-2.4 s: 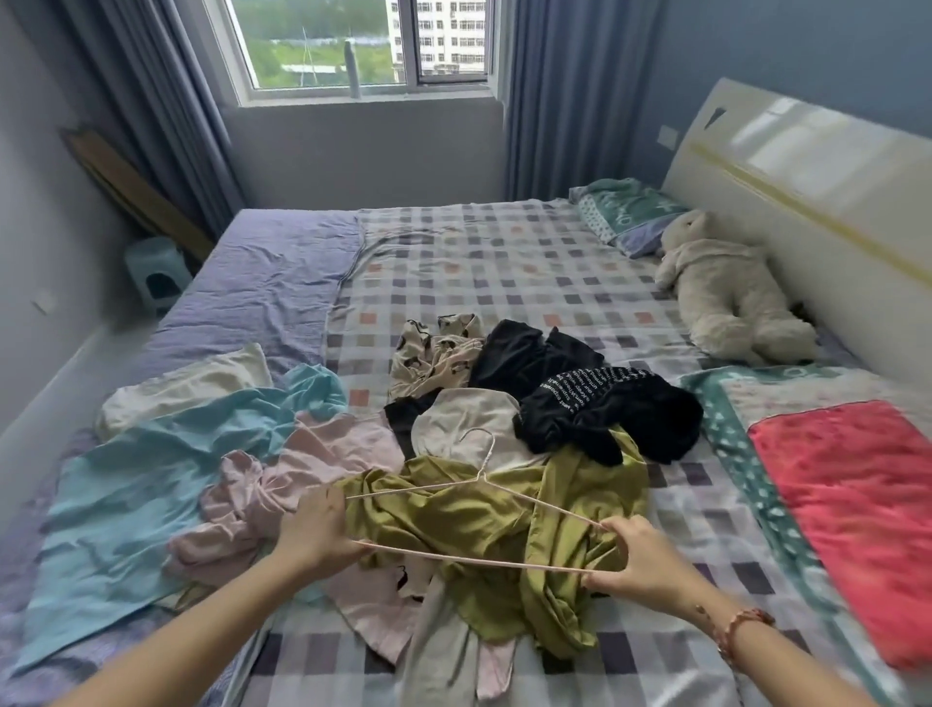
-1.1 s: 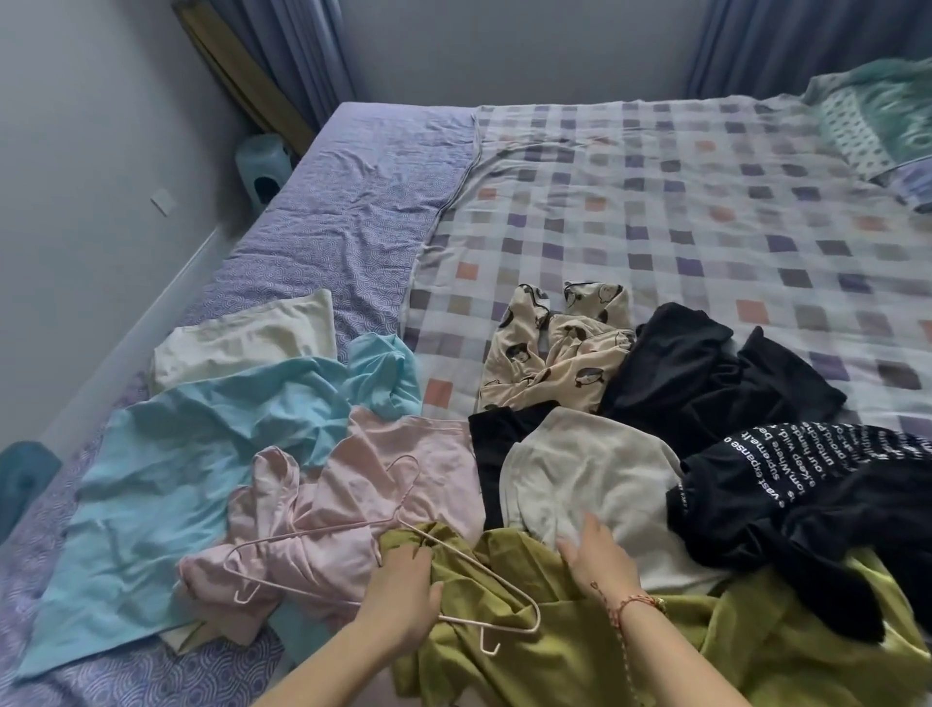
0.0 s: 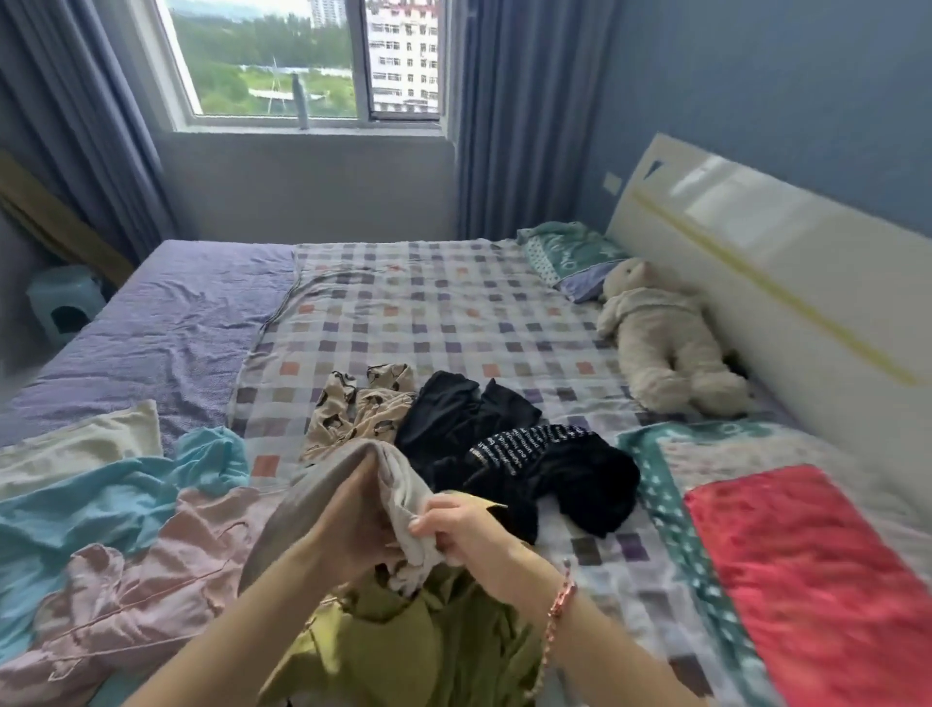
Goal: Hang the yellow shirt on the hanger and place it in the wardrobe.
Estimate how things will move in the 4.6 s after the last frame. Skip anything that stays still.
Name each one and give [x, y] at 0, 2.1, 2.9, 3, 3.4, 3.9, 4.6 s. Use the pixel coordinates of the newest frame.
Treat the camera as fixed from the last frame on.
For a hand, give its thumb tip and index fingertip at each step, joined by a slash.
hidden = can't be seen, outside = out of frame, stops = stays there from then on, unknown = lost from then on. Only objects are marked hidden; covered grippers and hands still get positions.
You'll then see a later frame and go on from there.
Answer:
pink wire hanger: [131, 630] [131, 630] [131, 630] [131, 630] [131, 630] [219, 564] [173, 566]
beige long-sleeved top: [364, 503] outside outside [354, 616] [353, 349] [383, 418] [383, 418]
left hand: [376, 457]/[417, 479] outside [307, 634]/[324, 616] [305, 520]/[318, 491] [317, 327]/[320, 297] [278, 656]/[290, 662] [212, 608]/[223, 611]
right hand: [399, 533]/[427, 530] outside [359, 682]/[362, 618] [365, 606]/[380, 566] [473, 552]/[471, 553] [358, 612]/[352, 603] [246, 587]/[251, 607]

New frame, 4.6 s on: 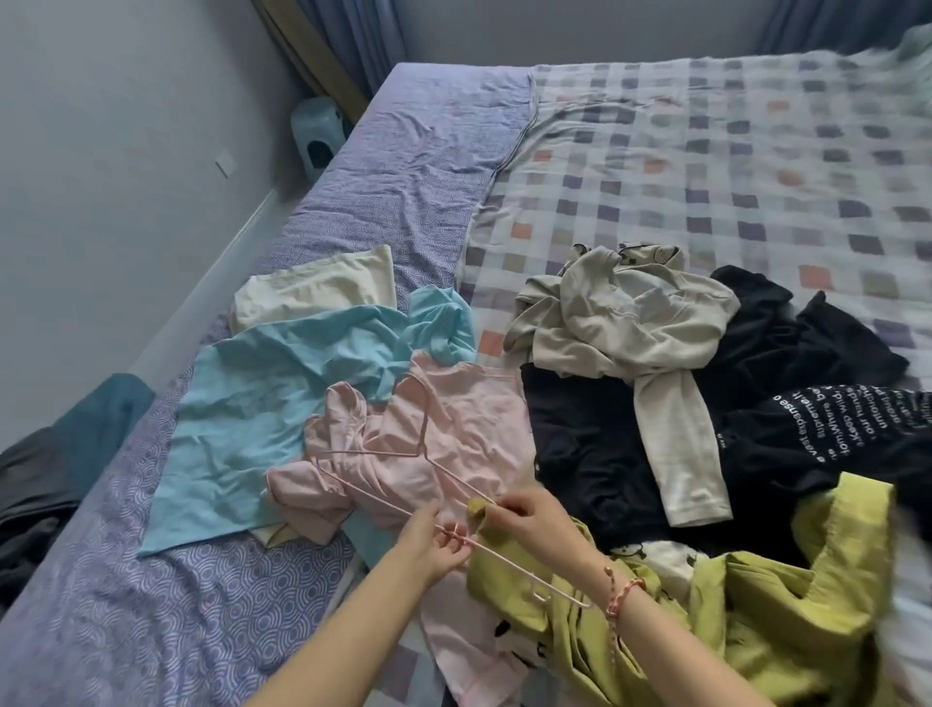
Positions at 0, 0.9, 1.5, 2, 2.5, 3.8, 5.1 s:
olive-yellow button-up shirt: [699, 620] [680, 615] [644, 575] [660, 551] [742, 587] outside [385, 499]
left hand: [445, 501]/[457, 511] [537, 464]/[560, 480] [692, 564]/[656, 509] [629, 429]/[633, 451] outside/[901, 417] unknown
right hand: [486, 504]/[489, 526] outside outside outside outside unknown

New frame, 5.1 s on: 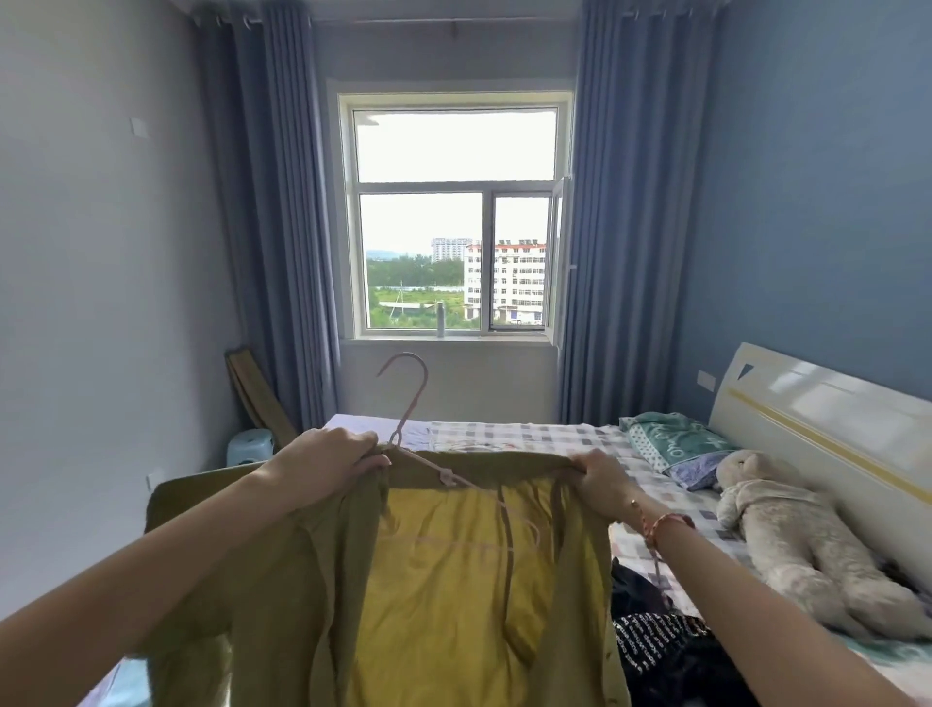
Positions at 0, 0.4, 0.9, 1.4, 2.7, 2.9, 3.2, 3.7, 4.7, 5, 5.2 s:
pink wire hanger: [396, 481] [421, 461] [425, 442] [461, 460] [449, 448] [461, 470] [486, 492] [474, 587] [474, 649] stops
olive-yellow button-up shirt: [408, 598] [439, 590] [431, 580] [456, 603] [444, 606] [465, 629] [494, 637] [482, 660] outside outside outside
left hand: [390, 448]/[367, 445] [417, 431]/[400, 432] [408, 412]/[385, 420] [392, 455]/[371, 473] [372, 427]/[350, 453] [347, 468]/[316, 499] [298, 516]/[294, 558] [394, 578]/[380, 594] outside outside outside
right hand: [553, 464]/[551, 478] [526, 377]/[521, 390] [486, 439]/[481, 455] [495, 427]/[500, 445] [539, 461]/[557, 478] [554, 467]/[564, 479] [628, 500]/[611, 521] [543, 569]/[545, 578] outside outside outside

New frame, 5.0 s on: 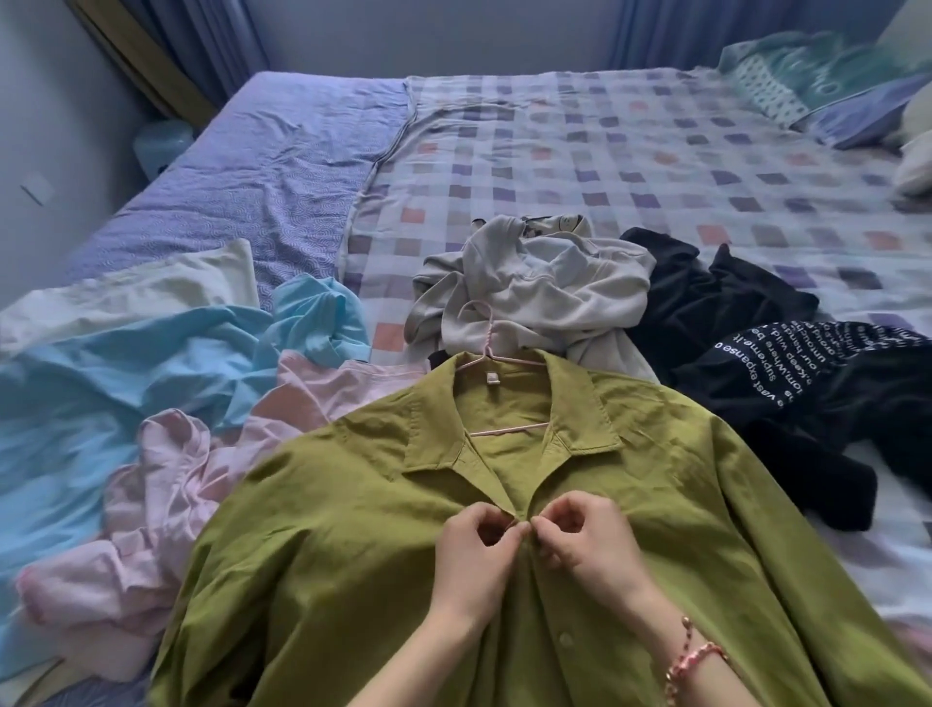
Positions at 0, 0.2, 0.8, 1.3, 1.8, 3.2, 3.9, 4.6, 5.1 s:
olive-yellow button-up shirt: [517, 554] [525, 544] [525, 556] [527, 558] [529, 561] [534, 611] [544, 637] stops
left hand: [525, 520]/[519, 531] [529, 517]/[524, 541] [523, 519]/[529, 521] [525, 524]/[531, 522] [527, 538]/[531, 547] [521, 678]/[511, 647] [554, 644]/[551, 672] [552, 660]/[556, 667] [537, 655]/[541, 658]
right hand: [530, 523]/[537, 531] [531, 519]/[532, 521] [525, 519]/[521, 520] [528, 523]/[530, 527] [533, 519]/[525, 525] [557, 634]/[560, 621] [563, 641]/[562, 649] [556, 653]/[553, 659] [543, 633]/[553, 648]

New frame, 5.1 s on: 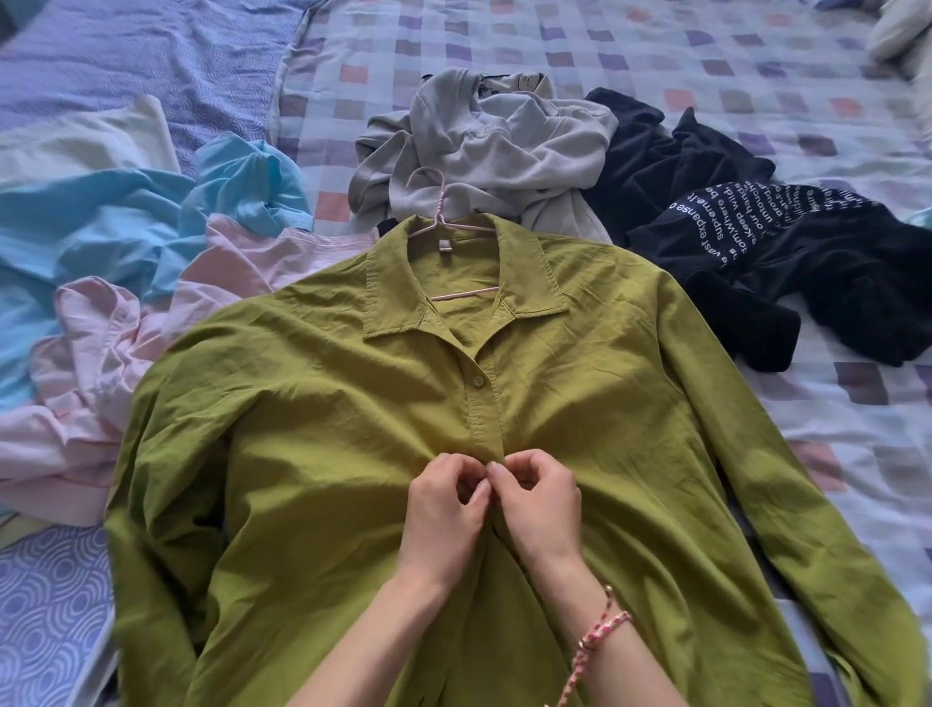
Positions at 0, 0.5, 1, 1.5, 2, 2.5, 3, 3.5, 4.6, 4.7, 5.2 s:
olive-yellow button-up shirt: [488, 466] [490, 467] [489, 477] [483, 482] [488, 489] [486, 492] [486, 491] [490, 488] [497, 524] stops
left hand: [483, 479]/[486, 480] [478, 468]/[484, 473] [462, 470]/[471, 479] [473, 617]/[470, 600] [513, 582]/[518, 603] [498, 582]/[515, 596] [512, 586]/[519, 605] [513, 581]/[515, 590] [506, 568]/[508, 596] [514, 588]/[504, 618] outside
right hand: [488, 461]/[496, 469] [496, 467]/[505, 457] [522, 490]/[525, 484] [510, 547]/[514, 543] [530, 594]/[525, 603] [514, 592]/[514, 594] [523, 582]/[513, 594] [523, 566]/[522, 578] [533, 581]/[541, 583] [572, 596]/[559, 610] [547, 671]/[549, 667]

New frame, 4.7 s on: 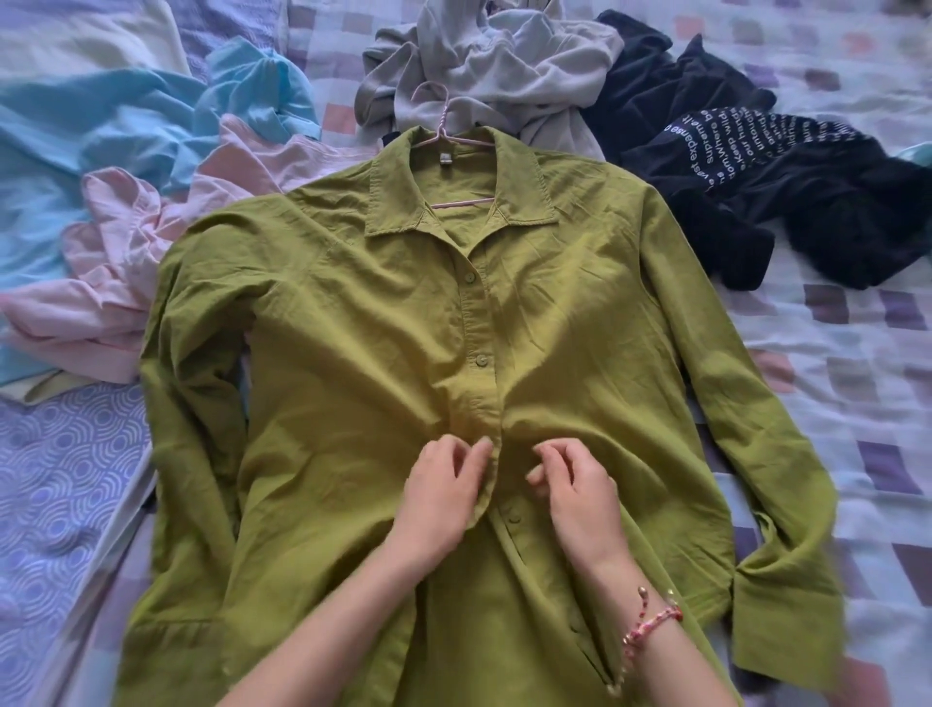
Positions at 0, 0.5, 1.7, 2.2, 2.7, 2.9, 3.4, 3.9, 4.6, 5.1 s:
olive-yellow button-up shirt: [478, 391] [475, 398] [483, 410] stops
left hand: [489, 443]/[479, 467] [499, 557]/[478, 564] [516, 557]/[528, 566] [520, 556]/[523, 560] [520, 543]/[522, 548] [510, 538]/[515, 545] [526, 559]/[492, 561] [511, 659]/[487, 689] [541, 652]/[553, 667] [522, 640]/[542, 666]
right hand: [538, 450]/[525, 458] [513, 509]/[515, 509] [530, 553]/[522, 553] [530, 553]/[523, 550] [532, 526]/[533, 535] [534, 529]/[531, 531] [576, 546]/[566, 545] [560, 632]/[552, 614] [540, 631]/[544, 630] [545, 641]/[544, 661]

